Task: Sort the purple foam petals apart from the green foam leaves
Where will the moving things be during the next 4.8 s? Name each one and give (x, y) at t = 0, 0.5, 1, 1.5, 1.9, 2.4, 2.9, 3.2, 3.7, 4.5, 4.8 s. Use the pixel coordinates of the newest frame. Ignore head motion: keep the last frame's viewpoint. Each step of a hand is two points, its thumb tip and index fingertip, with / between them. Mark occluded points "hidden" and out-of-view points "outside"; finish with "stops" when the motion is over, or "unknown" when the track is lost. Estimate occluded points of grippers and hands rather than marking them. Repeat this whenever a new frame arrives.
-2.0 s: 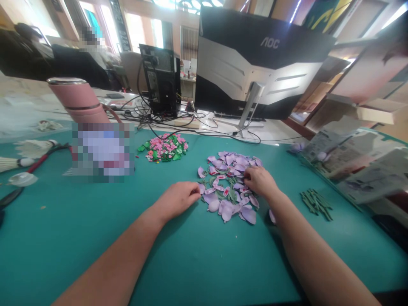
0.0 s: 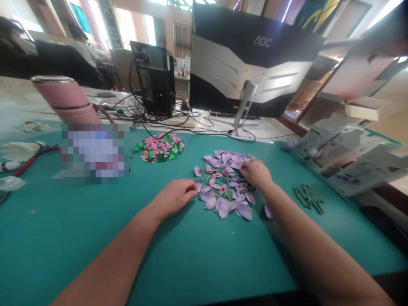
green stem piece: hidden (241, 171) (241, 167) (308, 181) (317, 191) hidden hidden hidden hidden hidden hidden
green stem piece: hidden hidden hidden hidden hidden hidden hidden hidden (229, 180) (237, 164) (298, 175)
right hand: (242, 169)/(242, 171) (242, 172)/(242, 172) (244, 169)/(244, 169) (310, 185)/(307, 181) (320, 194)/(317, 191) (287, 179)/(283, 176) (237, 188)/(233, 190) (235, 185)/(233, 187) (233, 181)/(231, 182) (238, 170)/(238, 170) (299, 179)/(298, 177)

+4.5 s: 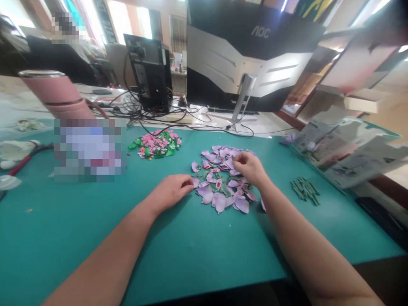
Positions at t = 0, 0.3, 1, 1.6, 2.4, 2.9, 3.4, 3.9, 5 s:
green stem piece: (233, 159) (294, 168) (309, 181) hidden hidden hidden hidden hidden hidden
green stem piece: hidden hidden hidden hidden (217, 173) (294, 167) (311, 181) hidden hidden
left hand: (192, 187)/(192, 190) (194, 186)/(192, 188) (193, 187)/(192, 190) (192, 188)/(193, 190) (192, 189)/(193, 191) (194, 185)/(192, 188) (193, 184)/(189, 188) (195, 187)/(194, 188) (200, 193)/(199, 178)
right hand: (234, 165)/(235, 165) (295, 173)/(293, 170) (309, 181)/(305, 179) (224, 180)/(224, 184) (221, 176)/(221, 177) (295, 170)/(292, 166) (314, 183)/(310, 181) (260, 168)/(255, 167) (263, 206)/(260, 190)

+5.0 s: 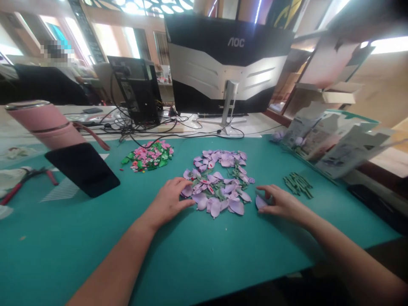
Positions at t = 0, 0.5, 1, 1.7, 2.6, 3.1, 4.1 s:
large purple petal: (261, 203) (257, 199) (243, 212) (256, 220) (261, 218) stops
bunch of purple petals: (214, 207) (215, 208) (218, 215) (226, 218) (222, 219) stops
left hand: (196, 200)/(194, 185) (209, 216)/(215, 197) (215, 231)/(222, 214) (220, 238)/(226, 221) (204, 201)/(208, 198) (203, 200)/(206, 197) (208, 232)/(212, 226)
right hand: (260, 207)/(256, 190) (258, 202)/(251, 196) (240, 216)/(232, 207) (253, 224)/(244, 215) (232, 201)/(229, 200) (295, 181)/(291, 178) (253, 174)/(250, 172)

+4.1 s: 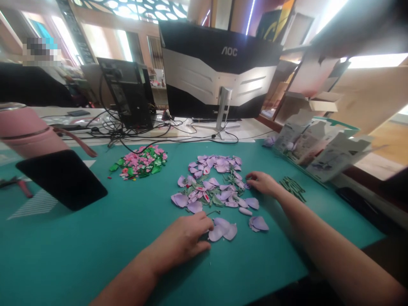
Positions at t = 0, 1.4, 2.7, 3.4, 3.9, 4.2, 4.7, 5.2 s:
left hand: (204, 245)/(209, 238) (210, 238)/(209, 237) (208, 234)/(209, 231) (209, 233)/(209, 230) (199, 218)/(200, 218) (190, 207)/(194, 208) (187, 205)/(190, 205) (199, 232)/(196, 230)
right hand: (248, 179)/(245, 178) (232, 160)/(229, 161) (221, 161)/(218, 162) (221, 159)/(219, 158) (223, 178)/(221, 177) (237, 184)/(233, 184) (219, 185)/(215, 182) (246, 206)/(238, 190)

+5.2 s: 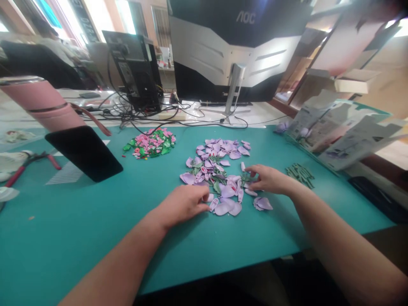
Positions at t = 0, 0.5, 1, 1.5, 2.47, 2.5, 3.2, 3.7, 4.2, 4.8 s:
large purple petal: (264, 204) (264, 204) (264, 204) (264, 204) (264, 204) (264, 204) (263, 208) (271, 197) (274, 181) (272, 182)
bunch of purple petals: (227, 207) (234, 207) (244, 210) (247, 209) (249, 205) (249, 205) (245, 203) (237, 195) (238, 178) (254, 174)
left hand: (206, 205)/(203, 203) (223, 210)/(221, 210) (237, 216)/(238, 211) (241, 218)/(240, 214) (240, 194)/(238, 194) (238, 191)/(236, 192) (222, 184)/(223, 185) (233, 173)/(236, 173) (225, 172)/(225, 172) (197, 165)/(198, 161)
right hand: (251, 186)/(244, 172) (232, 180)/(223, 170) (256, 206)/(254, 191) (256, 190)/(252, 188) (234, 184)/(234, 182) (234, 184)/(233, 182) (241, 186)/(236, 177) (236, 202)/(231, 192) (242, 180)/(238, 174) (221, 164)/(216, 159)

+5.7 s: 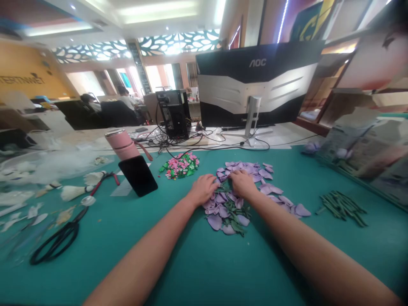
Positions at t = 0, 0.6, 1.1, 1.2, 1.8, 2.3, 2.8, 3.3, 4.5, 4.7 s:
small purple petal with red center: hidden hidden (223, 173) (224, 173) (220, 170) (216, 170) (232, 174) hidden hidden hidden
left hand: (218, 184)/(217, 179) (216, 177)/(217, 177) (224, 182)/(220, 176) (227, 182)/(221, 176) (219, 173)/(218, 174) (215, 173)/(214, 173) (220, 176)/(220, 174) (218, 178)/(218, 178) (218, 172)/(220, 170) (219, 180)/(219, 182)
right hand: (234, 180)/(229, 178) (231, 184)/(225, 183) (235, 180)/(231, 181) (235, 179)/(231, 179) (232, 182)/(228, 180) (224, 179)/(219, 179) (237, 176)/(232, 177) (232, 174)/(234, 173) (246, 186)/(243, 188) (243, 186)/(238, 188)

